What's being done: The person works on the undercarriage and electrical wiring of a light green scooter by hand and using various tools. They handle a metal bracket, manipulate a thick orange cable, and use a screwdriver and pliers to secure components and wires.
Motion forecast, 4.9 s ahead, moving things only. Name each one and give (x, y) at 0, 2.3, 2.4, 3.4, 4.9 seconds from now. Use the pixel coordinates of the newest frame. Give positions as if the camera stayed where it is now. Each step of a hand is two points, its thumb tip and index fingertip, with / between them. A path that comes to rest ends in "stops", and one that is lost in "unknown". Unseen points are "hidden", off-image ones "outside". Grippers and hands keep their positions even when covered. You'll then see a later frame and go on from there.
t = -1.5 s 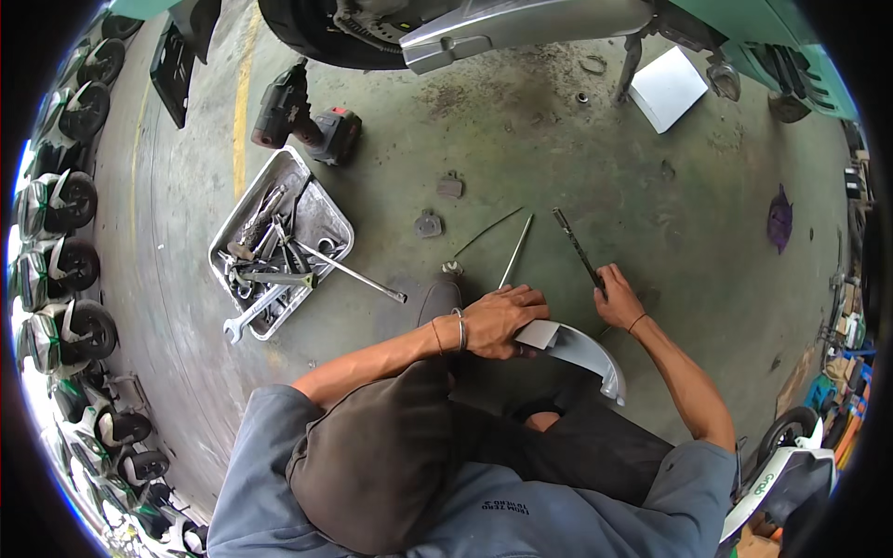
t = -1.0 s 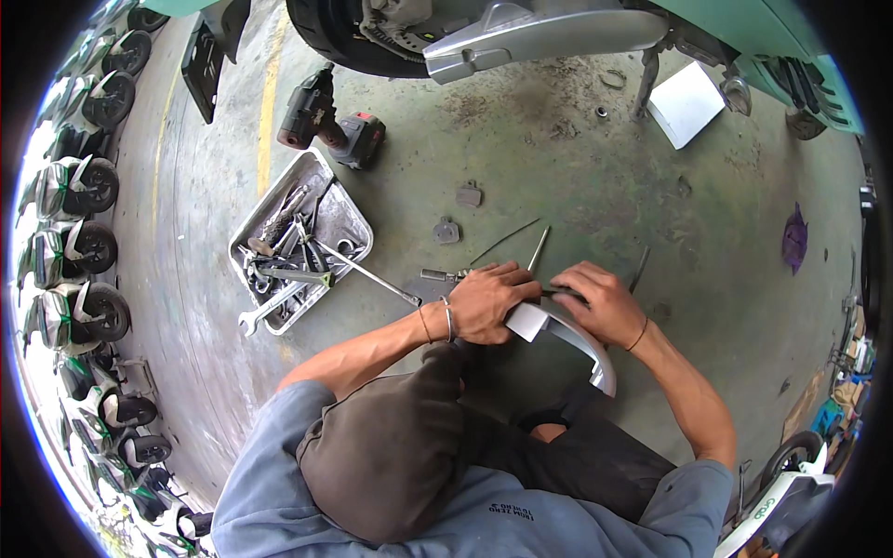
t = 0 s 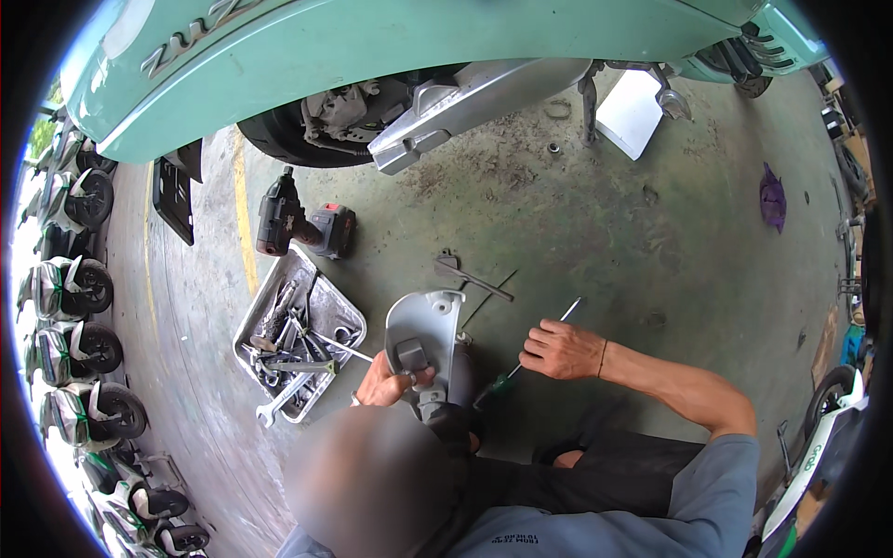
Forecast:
silver swingarm cover: (423, 342) outside outside outside outside
T-handle socket wrench: (467, 283) (211, 513) (218, 515) outside outside
left hand: (429, 377)/(425, 362) outside outside unknown
right hand: (535, 360)/(535, 358) (778, 93)/(774, 92) (773, 84)/(770, 83) (751, 67)/(745, 62) (80, 299)/(252, 338)

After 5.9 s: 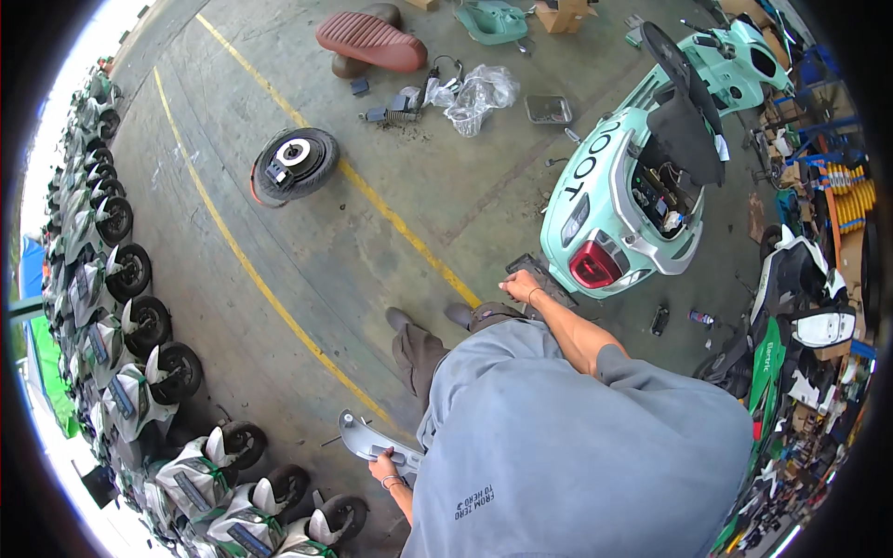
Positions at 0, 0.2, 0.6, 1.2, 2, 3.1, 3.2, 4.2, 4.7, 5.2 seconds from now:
silver swingarm cover: (374, 442) (313, 369) (340, 185) (491, 145) (445, 158) (459, 199) (462, 199) (425, 207) (435, 211) (479, 197)
T-handle socket wrench: (335, 439) (283, 337) (355, 119) (543, 135) (454, 174) (464, 214) (466, 212) (478, 192) stops
green-handled screwdriver: hidden hidden hidden (485, 88) (491, 144) (486, 187) (486, 184) (469, 205) (482, 208) (482, 206)
small rectangular metal bracket: hidden (312, 379) (332, 184) (482, 121) (458, 160) (468, 194) (471, 195) (429, 206) (438, 207) (481, 186)
left hand: (390, 451)/(383, 452) (328, 387)/(317, 386) (333, 206)/(333, 197) (459, 123)/(470, 129) (457, 145)/(454, 158) (464, 189)/(461, 198) (463, 192)/(461, 198) (478, 194)/(471, 209) (475, 207)/(478, 211) (475, 196)/(486, 206)
right hand: (500, 286)/(504, 289) (491, 277)/(493, 284) (490, 261)/(488, 271) (510, 222)/(495, 221) (437, 189)/(434, 189) (442, 227)/(441, 231) (441, 217)/(447, 224) (420, 221)/(425, 223) (431, 223)/(436, 223) (478, 211)/(477, 209)

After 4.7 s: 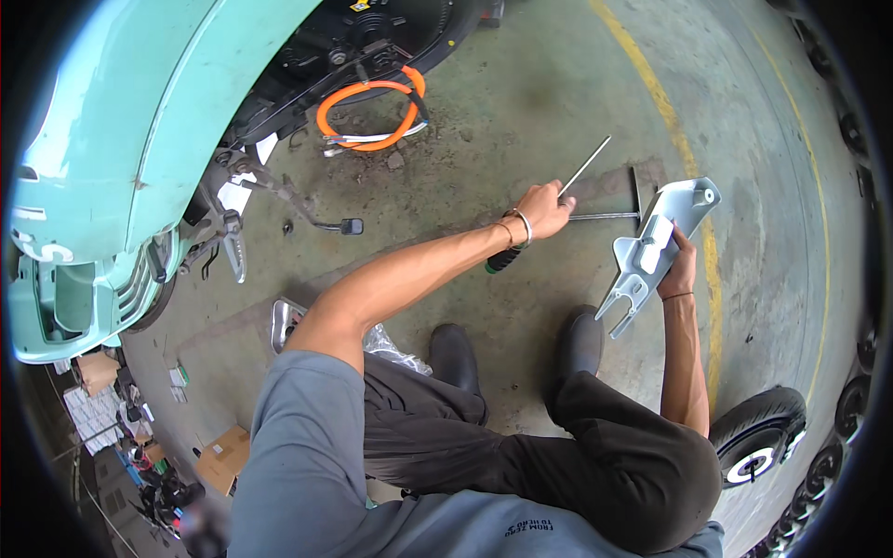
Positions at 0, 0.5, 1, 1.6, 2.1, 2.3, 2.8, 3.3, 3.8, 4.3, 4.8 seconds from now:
silver swingarm cover: (656, 244) (567, 217) (554, 224) (641, 151) (601, 153) (616, 158) (603, 218) (614, 220) stops
green-handled screwdriver: (555, 198) (563, 196) (545, 197) (484, 179) (494, 183) (516, 173) (523, 131) (515, 161) (484, 173) stops
small rectangular metal bracket: (653, 247) (551, 242) (537, 251) (464, 220) (470, 216) (481, 203) stops
metal tray of tools: outside outside outside outside outside outside outside outside outside outside (563, 7)
left hand: (572, 207)/(562, 199) (569, 227)/(548, 196) (557, 243)/(537, 219) (480, 210)/(469, 192) (488, 202)/(485, 181) (515, 190)/(503, 175) (523, 140)/(517, 141) (511, 169)/(512, 160) (431, 194)/(424, 183) (438, 124)/(431, 126) (449, 220)/(442, 211)
right hand: (670, 224)/(656, 219) (578, 189)/(572, 196) (563, 197)/(554, 197) (602, 132)/(589, 105) (585, 176)/(574, 134) (601, 180)/(594, 129) (608, 256)/(600, 191) (548, 23)/outside (525, 13)/outside (550, 15)/(553, 8) (569, 59)/(568, 55)

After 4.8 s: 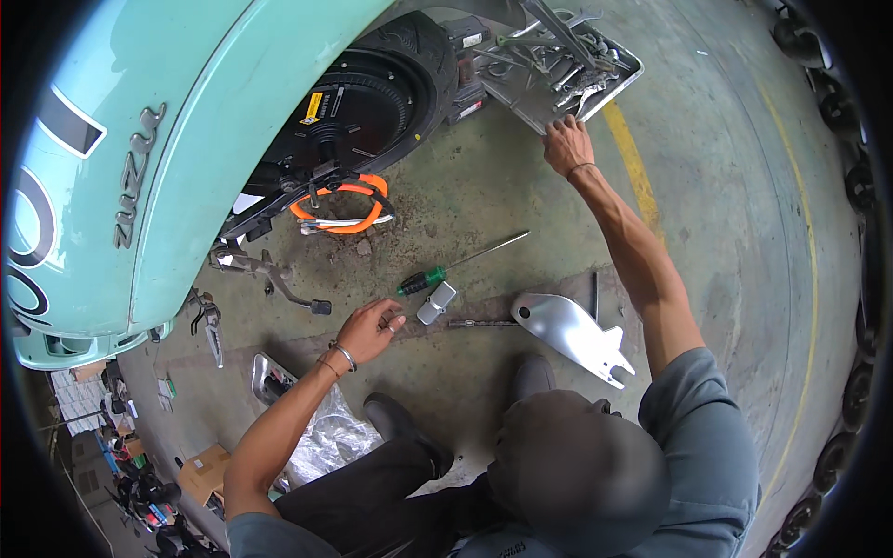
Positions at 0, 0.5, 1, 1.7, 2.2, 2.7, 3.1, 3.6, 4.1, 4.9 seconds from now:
metal tray of tools: (558, 73) (583, 159) (575, 180) stops
thick orange motor cable: (340, 205) (340, 205) (340, 205) (337, 212) (286, 309) (281, 332) (259, 348) (268, 357) (252, 376) (245, 388)
left hand: (402, 320)/(398, 308) (388, 335)/(383, 324) (375, 270)/(365, 253) (336, 194)/(345, 188) (281, 329)/(292, 324) (247, 421)/(263, 412) (220, 476)/(214, 460) (212, 507)/(209, 497) (205, 496)/(214, 494) (258, 546)/(280, 551)
right hand: (551, 142)/(551, 137) (545, 250)/(556, 247) (548, 277)/(563, 277) (540, 250)/(535, 232) (350, 264)/(354, 262) (367, 264)/(364, 276) (347, 255)/(341, 257) (357, 212)/(343, 217) (359, 192)/(350, 196) (254, 314)/(248, 342)

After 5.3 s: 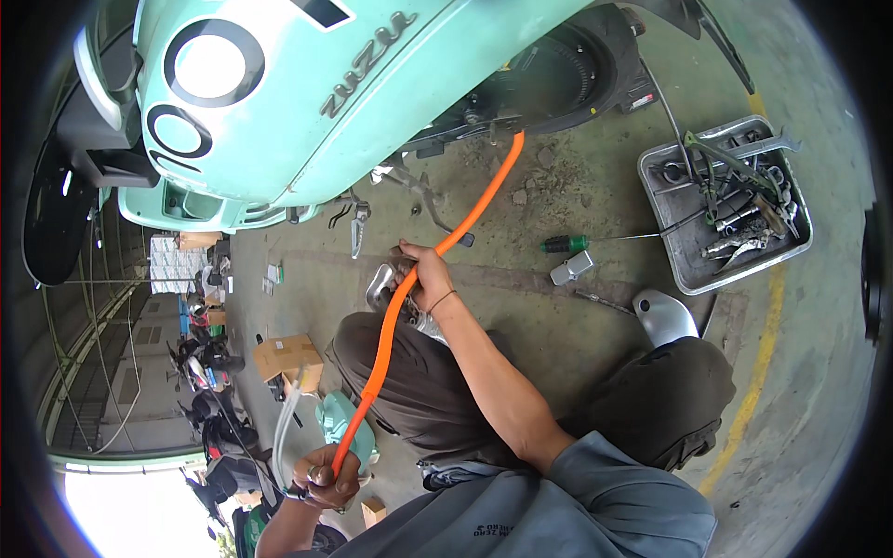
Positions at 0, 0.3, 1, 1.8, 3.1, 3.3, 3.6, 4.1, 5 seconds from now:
thick orange motor cable: (405, 287) (435, 302) (417, 293) (370, 244) (372, 218) (365, 212) (362, 209) (315, 215) (333, 220)
left hand: (312, 476)/(334, 490) (292, 473)/(348, 445) (214, 356)/(231, 344) (135, 440)/(157, 454) (172, 341)/(201, 344) (182, 345)/(217, 348) (281, 319)/(280, 305) (361, 277)/(331, 261) (403, 221)/(384, 205)
right hand: (403, 235)/(401, 248) (506, 182)/(505, 200) (526, 178)/(509, 181) (457, 145)/(457, 149) (439, 151)/(451, 159) (441, 146)/(459, 157) (439, 144)/(445, 160) (436, 156)/(447, 151) (439, 164)/(449, 166)

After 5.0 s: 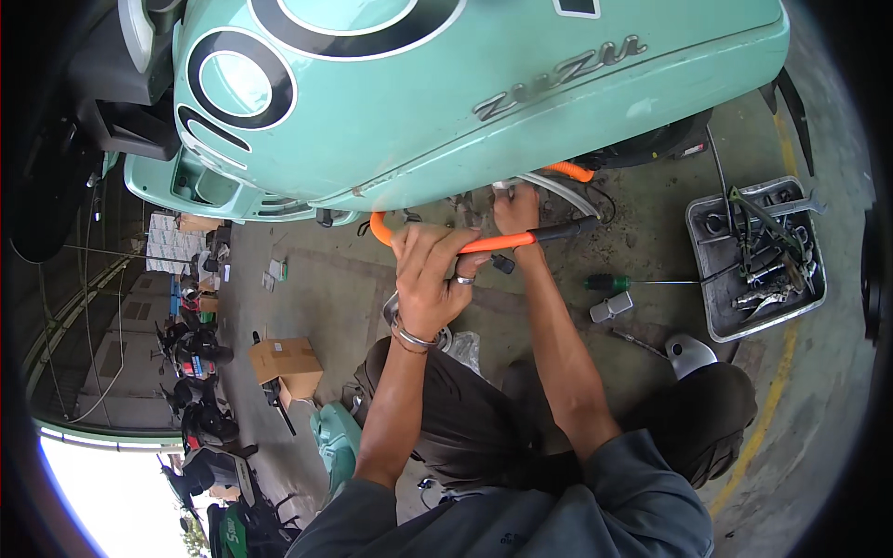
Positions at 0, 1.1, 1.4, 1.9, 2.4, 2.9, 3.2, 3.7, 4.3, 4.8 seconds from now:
thick orange motor cable: (384, 232) (417, 236) (494, 228) (470, 232) (486, 217) hidden hidden hidden hidden outside
left hand: (485, 249)/(470, 230) (551, 227)/(547, 195) (478, 244)/(472, 225) (136, 70)/(139, 67) outside outside/(278, 6) outside/(280, 9) outside/(284, 2) outside outside
right hand: (496, 185)/(503, 188) (599, 204)/(590, 212) (562, 209)/(557, 216) (564, 131)/(543, 152) (520, 67)/(489, 60) (566, 143)/(546, 145) (577, 149)/(559, 150) (590, 171)/(578, 169) (585, 176)/(574, 171) (578, 183)/(571, 174)

